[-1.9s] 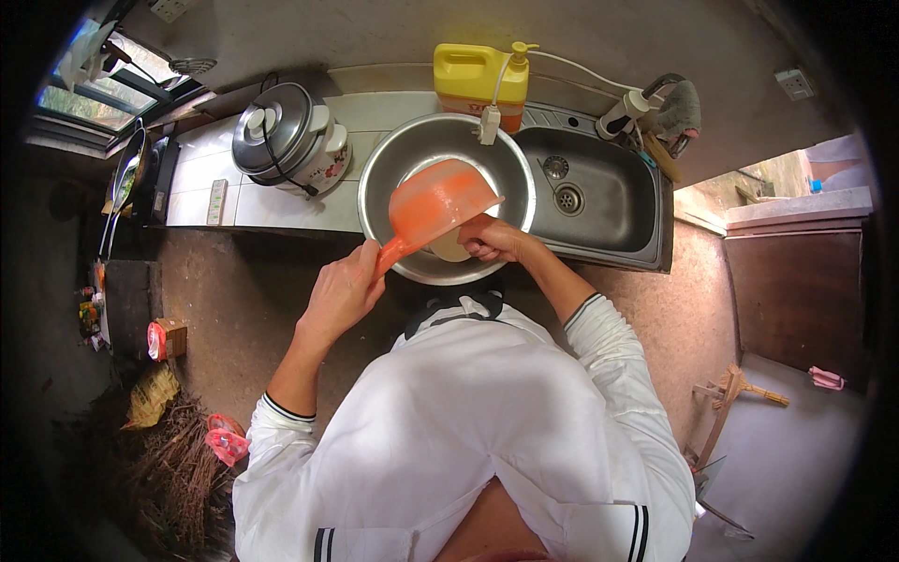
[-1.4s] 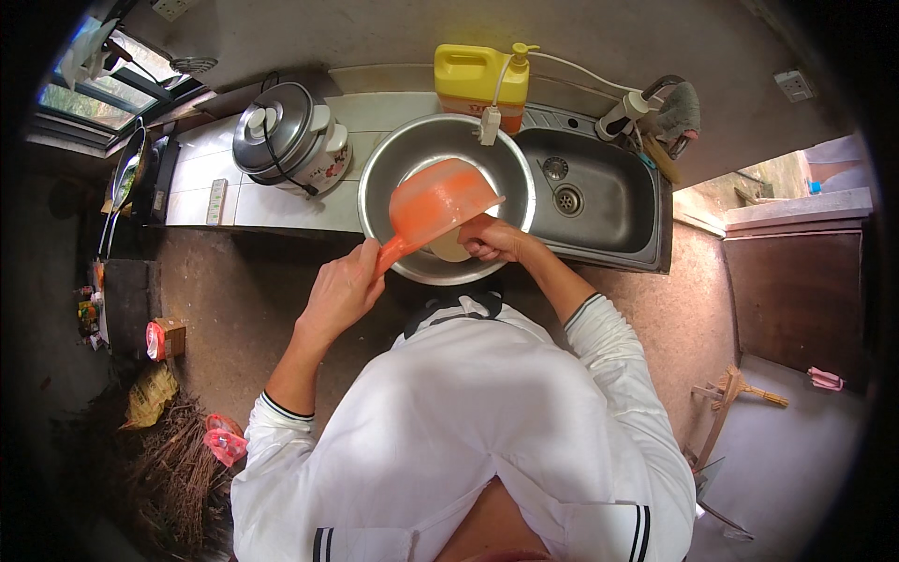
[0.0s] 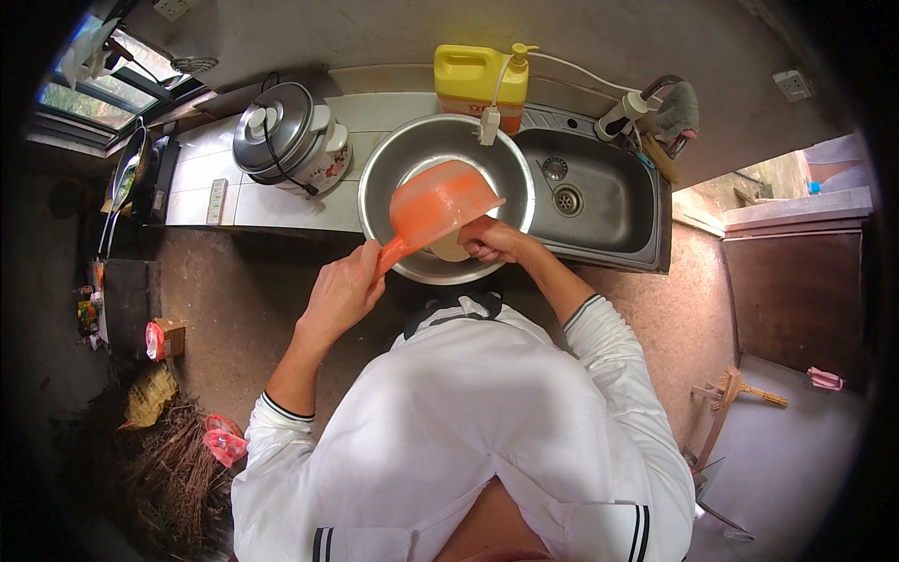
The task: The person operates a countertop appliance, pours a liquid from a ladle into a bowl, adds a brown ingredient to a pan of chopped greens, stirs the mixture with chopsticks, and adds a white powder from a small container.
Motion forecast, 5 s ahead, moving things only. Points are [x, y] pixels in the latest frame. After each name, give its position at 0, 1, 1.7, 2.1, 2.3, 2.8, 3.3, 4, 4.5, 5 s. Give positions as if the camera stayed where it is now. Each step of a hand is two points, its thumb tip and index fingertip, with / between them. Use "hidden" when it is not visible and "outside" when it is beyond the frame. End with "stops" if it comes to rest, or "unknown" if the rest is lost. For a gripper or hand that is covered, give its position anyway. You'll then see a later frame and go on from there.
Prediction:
orange plastic water ladle: [438, 207] [442, 212] [438, 217] [436, 216] [432, 217] [423, 220] [420, 226] [292, 275] [192, 324] [169, 310]
left hand: [380, 276]/[372, 260] [384, 285]/[375, 267] [385, 291]/[374, 275] [377, 288]/[369, 273] [370, 287]/[365, 272] [362, 285]/[354, 271] [363, 290]/[353, 279] [281, 344]/[270, 340] [199, 378]/[190, 372] [173, 356]/[166, 353]
right hand: [462, 242]/[442, 233] [463, 245]/[476, 246] [463, 245]/[472, 245] [461, 246]/[470, 247] [458, 246]/[468, 247] [447, 250]/[459, 251] [448, 255]/[456, 254] [336, 282]/[334, 281] [217, 320]/[216, 326] [190, 304]/[190, 310]

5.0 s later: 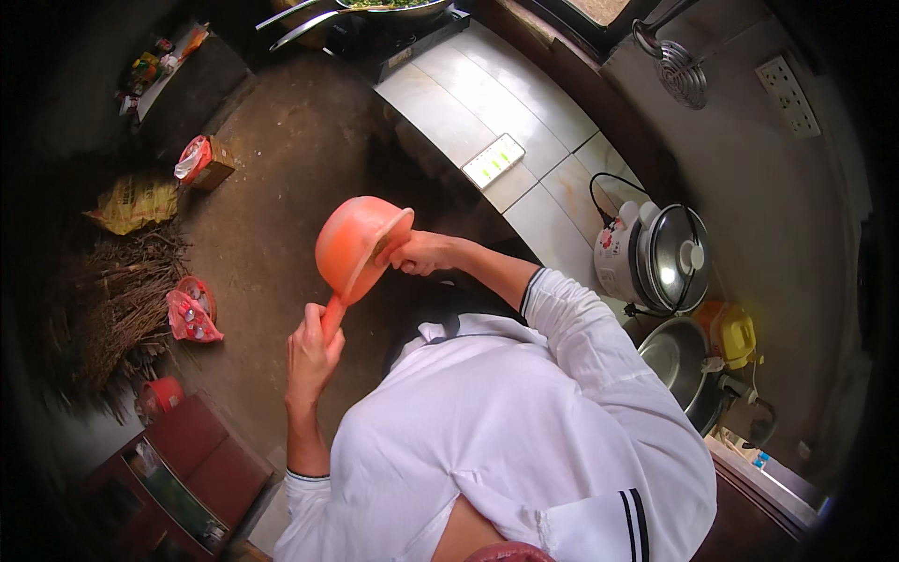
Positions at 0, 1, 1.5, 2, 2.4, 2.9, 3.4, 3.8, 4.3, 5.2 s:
orange plastic water ladle: [358, 247] [351, 175] [352, 171] [358, 168] [356, 171] [351, 182] [371, 200] [448, 249] [510, 334] [503, 405]
left hand: [336, 330]/[324, 316] [292, 234]/[288, 217] [286, 223]/[283, 206] [290, 221]/[289, 201] [288, 221]/[286, 203] [284, 229]/[283, 209] [312, 242]/[309, 225] [374, 266]/[378, 246] [474, 282]/[480, 277] [443, 201]/[463, 184]
right hand: [397, 265]/[382, 265] [377, 209]/[361, 207] [375, 209]/[360, 203] [379, 206]/[364, 199] [377, 208]/[364, 202] [370, 220]/[360, 213] [412, 228]/[410, 223] [502, 272]/[511, 256] [534, 360]/[530, 359] [474, 420]/[471, 419]

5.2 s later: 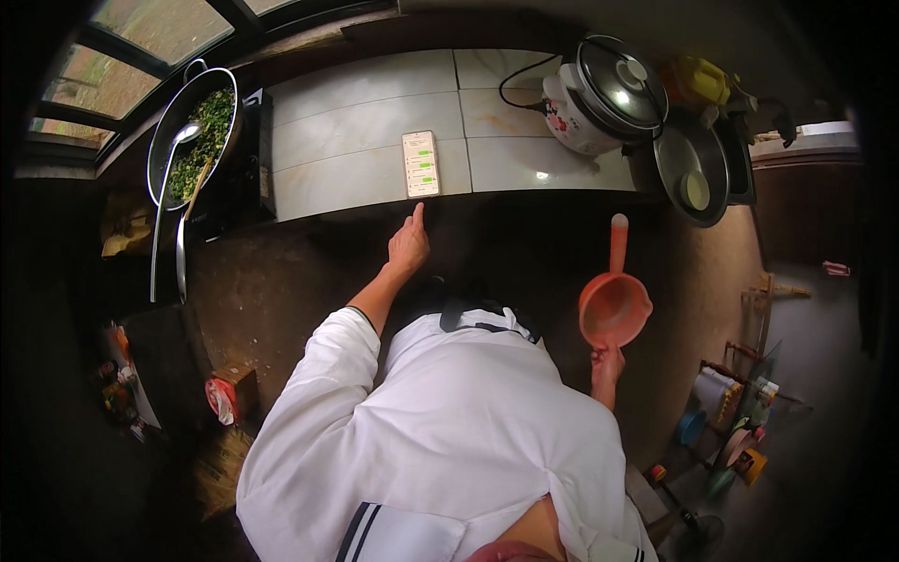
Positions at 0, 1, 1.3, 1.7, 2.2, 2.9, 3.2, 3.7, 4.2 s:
orange plastic water ladle: [615, 306] [620, 312] [619, 309] [617, 300] [612, 286] [611, 280] [611, 276] [609, 263] [610, 263]
right hand: [609, 337]/[606, 338] [614, 343]/[611, 344] [614, 340]/[610, 341] [613, 332]/[611, 333] [611, 316]/[607, 318] [610, 309]/[606, 312] [610, 307]/[607, 307] [610, 293]/[607, 296] [611, 295]/[608, 296]

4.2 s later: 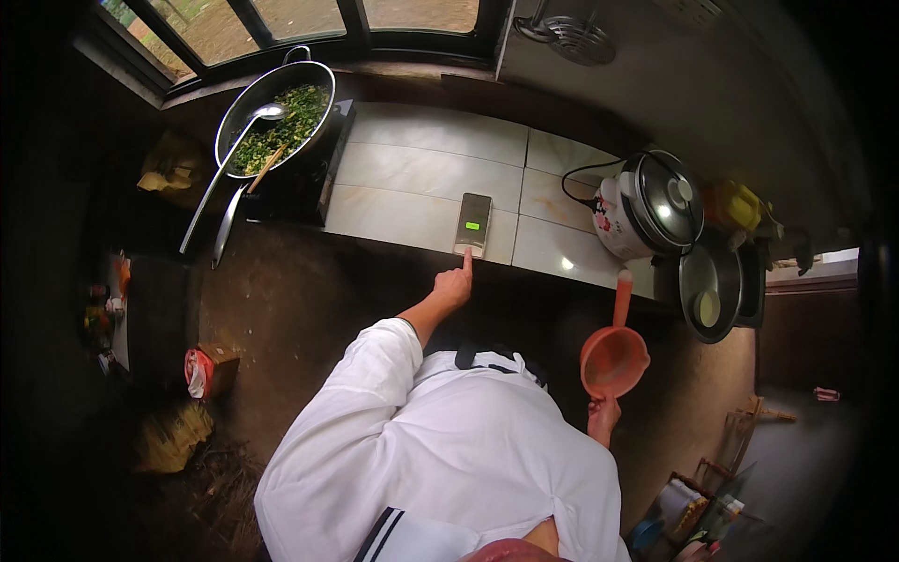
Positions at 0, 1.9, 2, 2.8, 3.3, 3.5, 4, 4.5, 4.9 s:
orange plastic water ladle: [614, 360] [613, 376] stops
left hand: [461, 285]/[463, 247] [457, 283]/[460, 245] [457, 283]/[461, 245] [458, 285]/[460, 245] [457, 286]/[460, 246] [457, 285]/[460, 245] [458, 284]/[461, 245] [456, 282]/[460, 243] [437, 316]/[427, 287]
right hand: [607, 389]/[604, 389] [606, 404]/[601, 406] stops

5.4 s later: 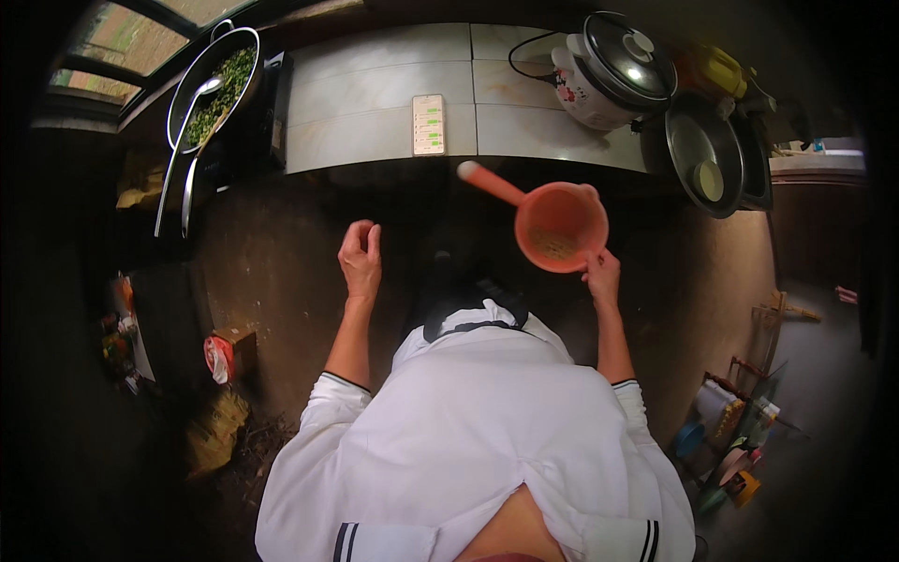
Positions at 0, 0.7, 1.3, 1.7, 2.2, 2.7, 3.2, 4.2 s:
orange plastic water ladle: [559, 225] [417, 255] [326, 251] [300, 249] [289, 246] [283, 237] [281, 237] [270, 236]
left hand: [382, 228]/[374, 230] [367, 300]/[362, 288] [287, 313]/[278, 303] [264, 324]/[253, 306] [258, 326]/[244, 307] [253, 320]/[238, 301] [250, 321]/[236, 307] [247, 322]/[230, 307]
right hand: [586, 250]/[582, 252] [460, 242]/[458, 231] [372, 286]/[357, 269] [347, 285]/[327, 269] [333, 276]/[314, 261] [322, 267]/[303, 255] [320, 267]/[306, 251] [311, 261]/[301, 252]

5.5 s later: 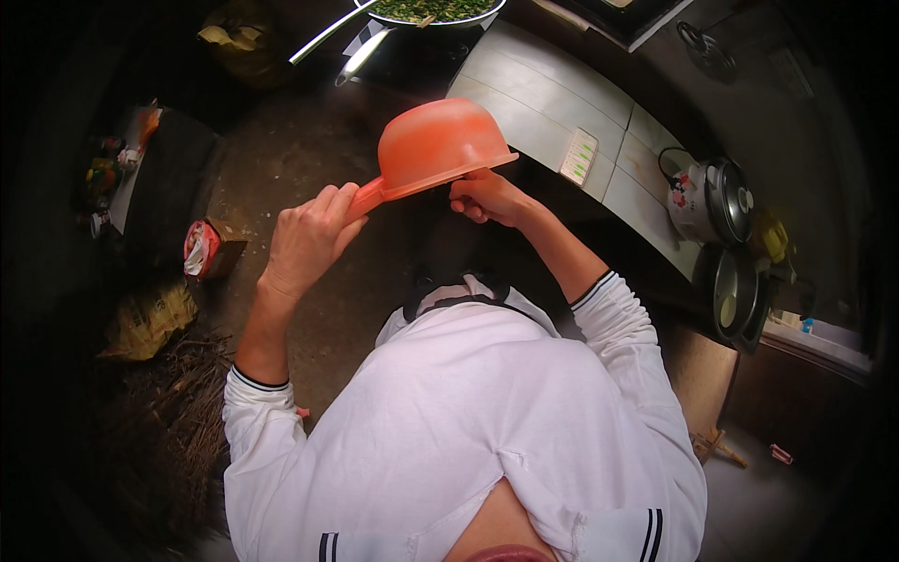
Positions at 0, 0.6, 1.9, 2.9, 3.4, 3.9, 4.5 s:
orange plastic water ladle: [440, 148] [410, 143] [363, 154] [356, 191] [270, 177] outside outside
left hand: [359, 220]/[353, 192] [333, 217]/[325, 192] [295, 234]/[283, 209] [326, 252]/[319, 242] [256, 237]/[255, 240] [217, 57]/[220, 55] outside
right hand: [452, 193]/[454, 193] [428, 187]/[421, 184] [386, 190]/[387, 190] [399, 211]/[379, 200] [413, 140]/[402, 140] [436, 61]/[444, 29] [479, 32]/[478, 12]

